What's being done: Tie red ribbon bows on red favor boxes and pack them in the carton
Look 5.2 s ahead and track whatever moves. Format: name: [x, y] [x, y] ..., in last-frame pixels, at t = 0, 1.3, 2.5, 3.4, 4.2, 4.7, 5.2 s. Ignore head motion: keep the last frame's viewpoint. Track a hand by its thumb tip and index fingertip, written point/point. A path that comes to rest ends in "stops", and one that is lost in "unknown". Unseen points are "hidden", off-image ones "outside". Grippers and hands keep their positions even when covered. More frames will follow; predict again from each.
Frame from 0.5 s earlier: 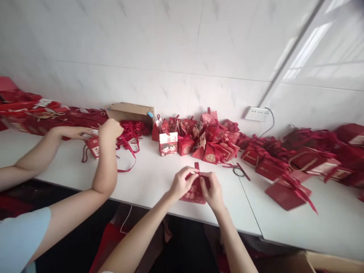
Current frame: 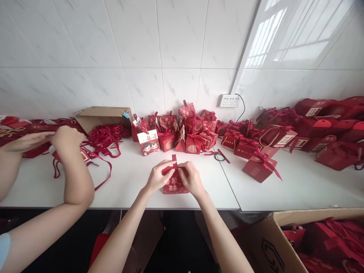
red favor box with large gold characters and ribbon tab: [175, 180] [176, 179] [176, 180] [188, 181] [182, 176] [184, 181] [185, 173]
left hand: [173, 168]/[177, 162] [174, 169]/[175, 168] [174, 168]/[173, 168] [179, 189]/[172, 172] [178, 191]/[174, 178] [174, 200]/[170, 186] [178, 194]/[170, 179]
right hand: [181, 168]/[178, 168] [177, 164]/[176, 167] [180, 168]/[180, 168] [184, 189]/[189, 179] [183, 186]/[188, 175] [192, 187]/[189, 181] [194, 147]/[196, 152]

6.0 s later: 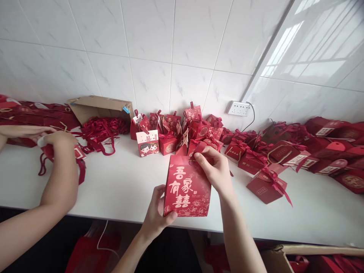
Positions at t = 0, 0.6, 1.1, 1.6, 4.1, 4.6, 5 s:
red favor box with large gold characters and ribbon tab: [188, 187] [196, 195] [190, 200] [180, 198] [180, 190] [176, 195] [178, 194]
left hand: [177, 211]/[170, 190] [188, 162]/[190, 161] [185, 163]/[192, 159] [177, 183]/[184, 179] [181, 185]/[187, 175] [176, 180]/[183, 170] [176, 179]/[181, 169]
right hand: [195, 154]/[196, 160] [193, 151]/[197, 151] [198, 154]/[194, 155] [184, 181]/[187, 179] [181, 178]/[178, 181] [181, 178]/[182, 180] [182, 178]/[182, 180]

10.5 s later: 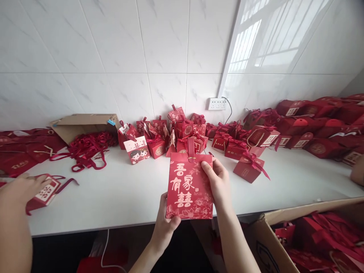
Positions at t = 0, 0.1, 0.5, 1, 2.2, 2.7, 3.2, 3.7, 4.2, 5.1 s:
red favor box with large gold characters and ribbon tab: [190, 186] [192, 187] [190, 194] [169, 188] [168, 193] [164, 189] [166, 187] stops
left hand: [180, 215]/[178, 192] [182, 218]/[179, 194] [169, 193]/[163, 170] [165, 172]/[168, 167] [168, 179]/[174, 174] [162, 177]/[170, 172] [163, 175]/[167, 172] [163, 174]/[167, 172] [163, 175]/[168, 173] [155, 178]/[150, 162]
right hand: [202, 161]/[200, 164] [205, 163]/[205, 162] [193, 164]/[193, 164] [174, 168]/[174, 170] [170, 178]/[175, 177] [170, 174]/[171, 175] [170, 173]/[169, 175] [170, 173]/[169, 175] [170, 174]/[169, 175] [175, 179]/[175, 176]

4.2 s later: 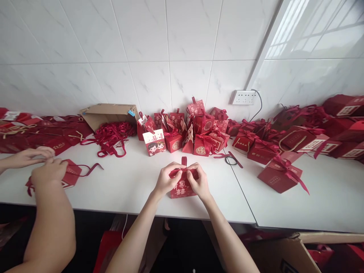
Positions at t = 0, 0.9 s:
left hand: [181, 171]/[186, 169] [173, 173]/[168, 156]
right hand: [188, 171]/[187, 172] [193, 177]/[193, 173]

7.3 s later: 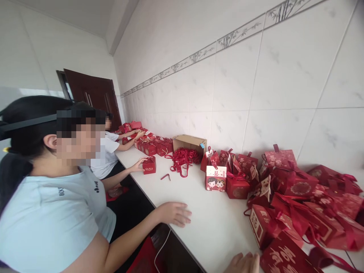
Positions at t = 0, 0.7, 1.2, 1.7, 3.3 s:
red favor box with large gold characters and ribbon tab: [284, 258] [284, 258] [284, 258] outside [276, 244]
left hand: [188, 208]/[197, 211] [182, 198]/[192, 192] outside/[264, 254] [268, 256]/[262, 223] [269, 240]/[265, 222]

